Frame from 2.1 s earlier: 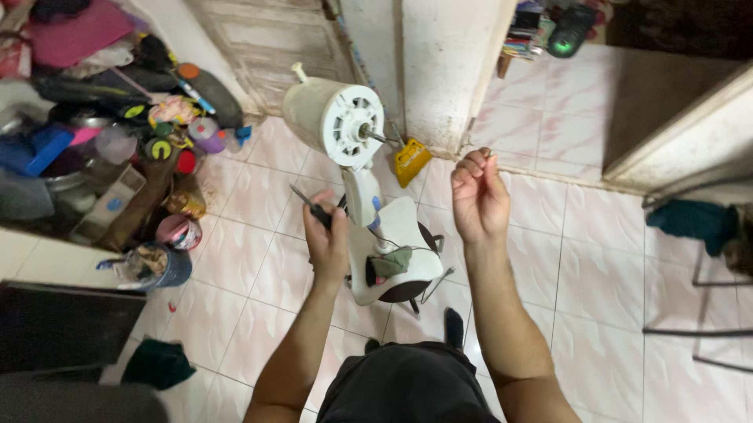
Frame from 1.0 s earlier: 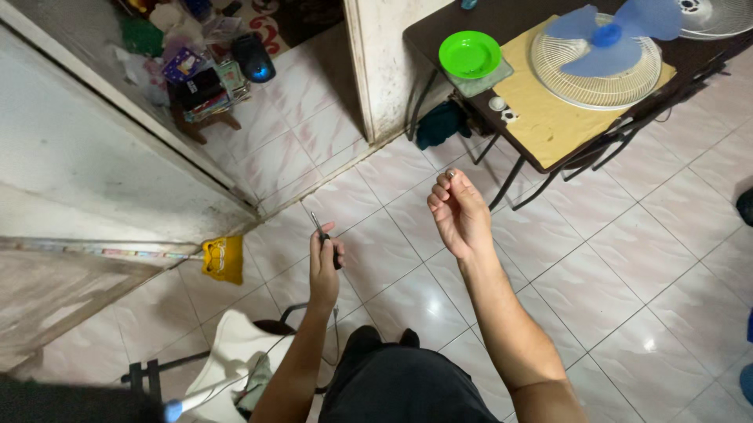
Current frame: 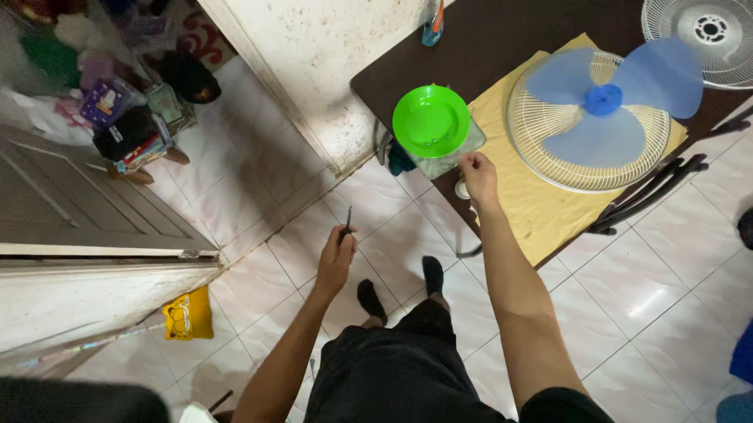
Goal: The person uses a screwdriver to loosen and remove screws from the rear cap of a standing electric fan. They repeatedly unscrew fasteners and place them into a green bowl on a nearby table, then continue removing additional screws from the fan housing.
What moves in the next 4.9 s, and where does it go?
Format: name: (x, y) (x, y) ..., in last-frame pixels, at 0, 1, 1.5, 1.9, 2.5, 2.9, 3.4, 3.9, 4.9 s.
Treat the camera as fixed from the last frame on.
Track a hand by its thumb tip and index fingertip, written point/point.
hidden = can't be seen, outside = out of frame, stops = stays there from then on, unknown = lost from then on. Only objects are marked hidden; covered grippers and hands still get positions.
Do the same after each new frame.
black-handled screwdriver: (346, 228) (322, 248) outside outside outside outside outside outside outside
left hand: (349, 237)/(356, 232) (325, 257)/(330, 247) outside outside outside outside outside outside outside
right hand: (459, 158)/(459, 160) (423, 166)/(423, 168) outside outside outside outside outside outside outside

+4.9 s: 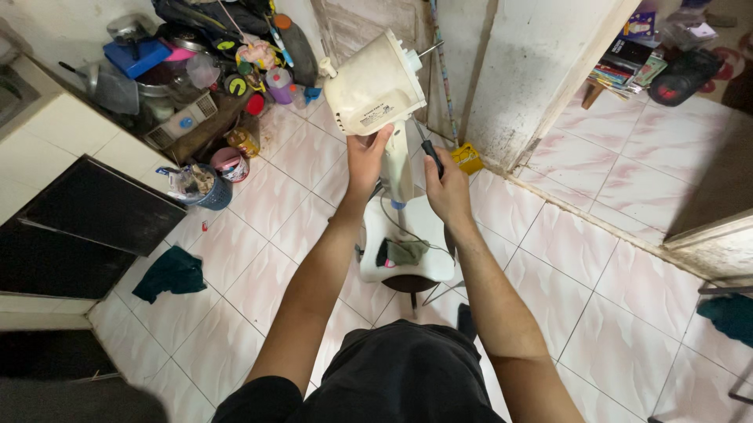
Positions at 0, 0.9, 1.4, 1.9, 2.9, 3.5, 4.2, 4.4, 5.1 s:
black-handled screwdriver: (428, 148) (411, 133) (414, 139) (425, 140) (428, 134) (418, 127) (428, 137) stops
left hand: (389, 127)/(378, 109) (387, 126)/(379, 111) (386, 133)/(376, 113) (389, 136)/(381, 120) (395, 143)/(381, 125) stops
right hand: (427, 159)/(429, 151) (422, 162)/(420, 132) (418, 152)/(421, 139) (424, 148)/(434, 161) (432, 131)/(431, 136) (429, 142)/(429, 130) (435, 137)/(435, 132) (433, 141)/(427, 139) (442, 135)/(430, 148)

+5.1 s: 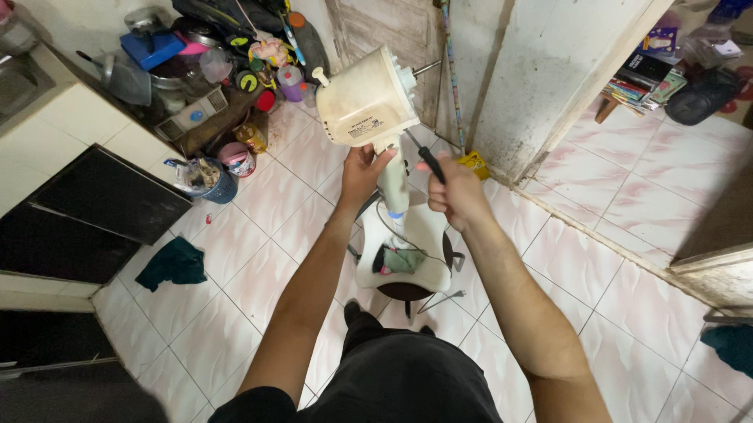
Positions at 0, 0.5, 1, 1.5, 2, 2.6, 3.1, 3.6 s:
black-handled screwdriver: (427, 156) (428, 156) (424, 158) (429, 161) (423, 159) (426, 154) (428, 163) (439, 208)
left hand: (392, 153)/(380, 131) (379, 157)/(361, 144) (396, 156)/(405, 142) (392, 155)/(408, 142) (387, 150)/(408, 138) (400, 137)/(414, 132) (408, 137)/(421, 131) (422, 184)/(433, 179)
right hand: (440, 151)/(428, 163) (437, 152)/(434, 165) (432, 169)/(428, 160) (428, 174)/(430, 152) (429, 163)/(428, 159) (438, 157)/(438, 157) (443, 172)/(438, 163) (447, 220)/(436, 214)

